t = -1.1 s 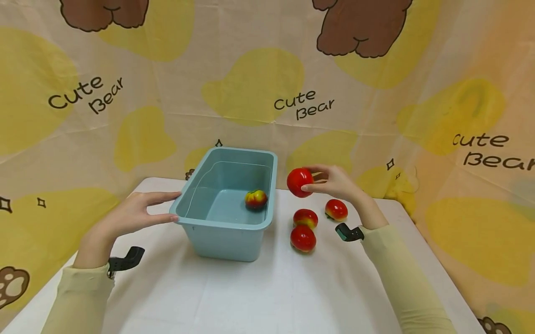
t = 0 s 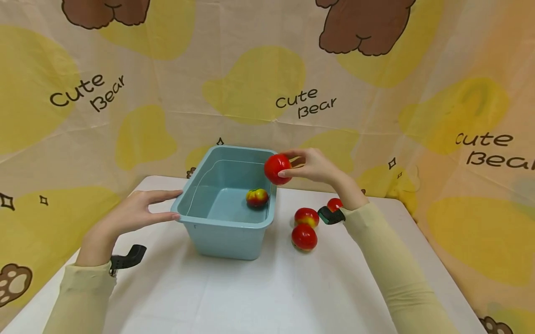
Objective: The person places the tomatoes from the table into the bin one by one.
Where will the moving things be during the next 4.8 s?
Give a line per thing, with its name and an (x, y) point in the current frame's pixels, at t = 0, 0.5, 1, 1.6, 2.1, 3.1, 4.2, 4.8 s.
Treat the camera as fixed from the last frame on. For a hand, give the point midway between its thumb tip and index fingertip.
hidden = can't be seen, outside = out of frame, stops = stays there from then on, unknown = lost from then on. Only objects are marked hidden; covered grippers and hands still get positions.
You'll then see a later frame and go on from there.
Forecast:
red and yellow tomato: (278, 169) (268, 166) (255, 162) (233, 204) stops
right hand: (277, 165) (267, 162) (255, 158) (246, 156) (261, 162) (288, 179) (305, 201) (309, 214)

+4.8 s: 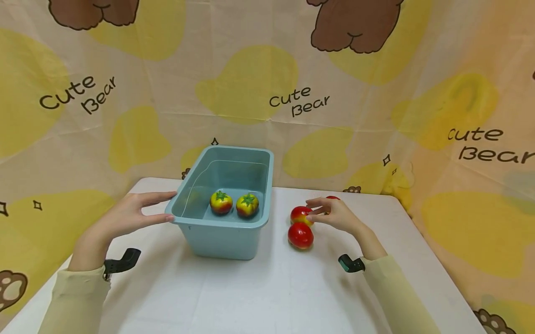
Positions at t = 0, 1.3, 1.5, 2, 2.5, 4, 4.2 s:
right hand: (303, 212) (307, 232) (307, 235) (304, 236) (301, 235) (305, 232) (305, 230)

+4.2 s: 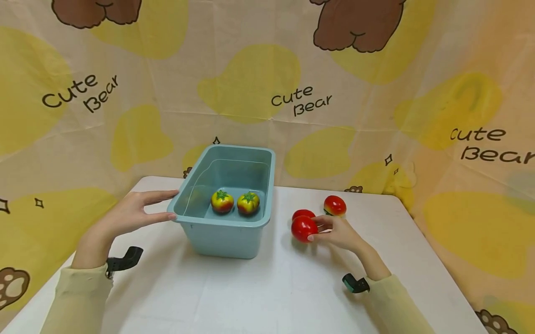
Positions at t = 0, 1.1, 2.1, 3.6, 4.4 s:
red and yellow tomato: (303, 229) (301, 207) (291, 184) (258, 165) (245, 214)
right hand: (307, 229) (303, 208) (294, 185) (261, 165) (245, 164)

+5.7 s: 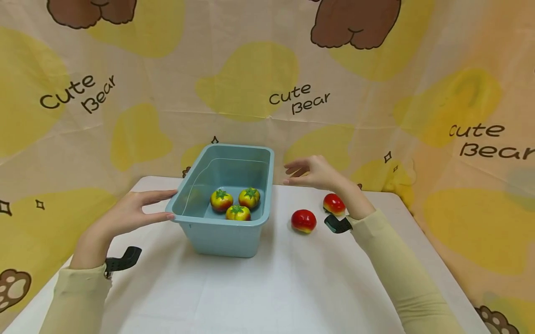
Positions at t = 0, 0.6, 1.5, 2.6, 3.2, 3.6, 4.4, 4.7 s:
right hand: (281, 176) (292, 185) (304, 201) (312, 215) (304, 217) stops

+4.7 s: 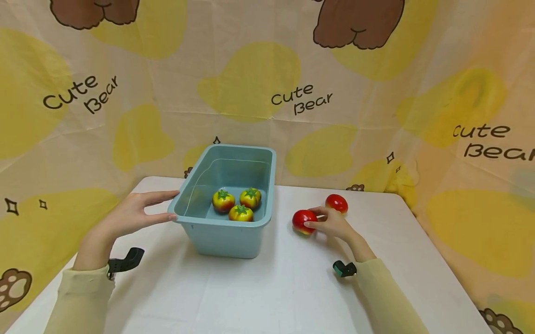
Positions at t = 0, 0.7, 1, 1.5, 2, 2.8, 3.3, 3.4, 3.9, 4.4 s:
red and yellow tomato: (304, 222) (308, 214) (308, 208) (308, 197) (307, 187) (298, 175) (287, 167) (286, 166) (275, 160) (261, 155)
right hand: (304, 218) (307, 211) (307, 205) (306, 195) (307, 184) (298, 171) (286, 163) (284, 162) (273, 157) (259, 151)

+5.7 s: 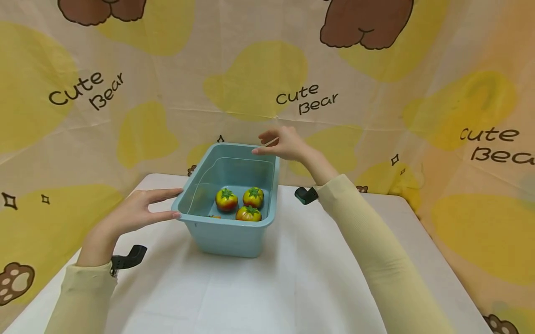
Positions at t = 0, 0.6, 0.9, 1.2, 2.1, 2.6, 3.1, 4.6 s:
right hand: (253, 145) (276, 154) (285, 159) (294, 166) (312, 178) (326, 183) (337, 190) (337, 199)

